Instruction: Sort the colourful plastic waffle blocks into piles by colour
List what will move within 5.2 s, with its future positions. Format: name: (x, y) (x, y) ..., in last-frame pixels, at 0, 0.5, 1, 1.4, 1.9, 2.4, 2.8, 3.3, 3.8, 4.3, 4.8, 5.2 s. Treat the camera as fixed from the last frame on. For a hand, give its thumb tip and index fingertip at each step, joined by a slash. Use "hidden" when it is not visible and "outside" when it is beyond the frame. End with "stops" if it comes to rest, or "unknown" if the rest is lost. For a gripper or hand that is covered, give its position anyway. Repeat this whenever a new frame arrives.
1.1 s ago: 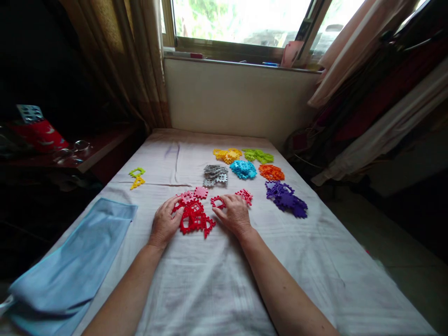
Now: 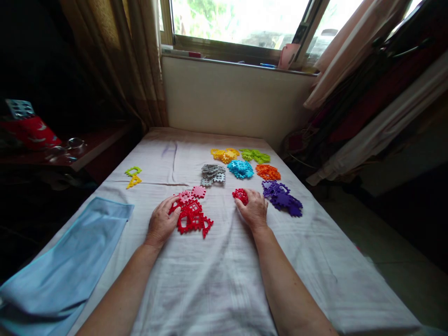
red triangular waffle block: (206, 226) (206, 226) (223, 201) (227, 199) (231, 198) hidden hidden hidden hidden hidden hidden hidden
red square window waffle block: (195, 220) (195, 220) (198, 218) (198, 215) (204, 212) (225, 200) (226, 201) (226, 201) (226, 201) (226, 201) (226, 201) hidden
red open square waffle block: (184, 223) (184, 223) (186, 221) (185, 219) (186, 219) (185, 221) (191, 227) (197, 220) (240, 198) (240, 196) hidden hidden
red patterned waffle block: hidden hidden hidden hidden hidden hidden hidden hidden (184, 210) (195, 211) (226, 196) (230, 197)
left hand: (178, 207)/(179, 198) (185, 213)/(185, 201) (192, 226)/(193, 209) (193, 224)/(190, 207) (192, 223)/(191, 207) (185, 227)/(184, 212) (189, 221)/(191, 216) (189, 217)/(188, 208) (179, 219)/(175, 217) (191, 219)/(189, 215) (190, 217)/(188, 205) (192, 214)/(188, 205)
right hand: (238, 198)/(242, 190) (204, 238)/(202, 211) (222, 212)/(222, 198) (220, 210)/(218, 201) (206, 219)/(204, 207) (224, 203)/(224, 196) (201, 218)/(199, 208) (203, 214)/(200, 213) (235, 195)/(233, 192) (201, 217)/(199, 212) (229, 197)/(230, 196) (238, 195)/(240, 193)

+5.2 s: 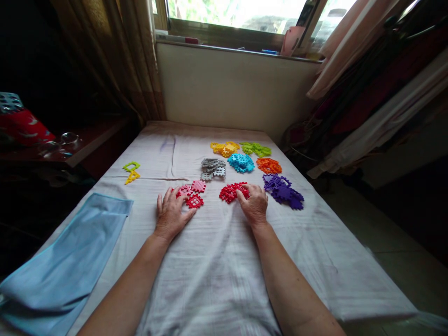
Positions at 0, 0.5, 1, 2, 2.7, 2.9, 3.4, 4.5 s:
red square window waffle block: (195, 202) (203, 207) (244, 187) (242, 189) (242, 189) hidden hidden hidden
red triangular waffle block: hidden hidden (173, 197) (203, 205) (206, 206) (232, 187) (236, 187) hidden
red square window waffle block: hidden hidden (184, 191) (184, 191) (184, 191) (184, 191) (186, 193) (219, 197)
pinkish-red solid waffle block: (198, 187) (198, 187) (198, 187) (198, 187) (198, 187) (198, 187) (198, 187) (212, 188)
left hand: (193, 209)/(188, 200) (201, 216)/(197, 201) (173, 203)/(167, 198) (198, 210)/(199, 202) (183, 202)/(177, 190) (186, 199)/(177, 188) (189, 198)/(182, 191) (209, 195)/(205, 184)
right hand: (238, 189)/(240, 187) (209, 206)/(206, 198) (249, 185)/(249, 182) (212, 201)/(210, 198) (207, 212)/(210, 203) (228, 191)/(234, 185) (249, 184)/(249, 181) (253, 185)/(249, 185)

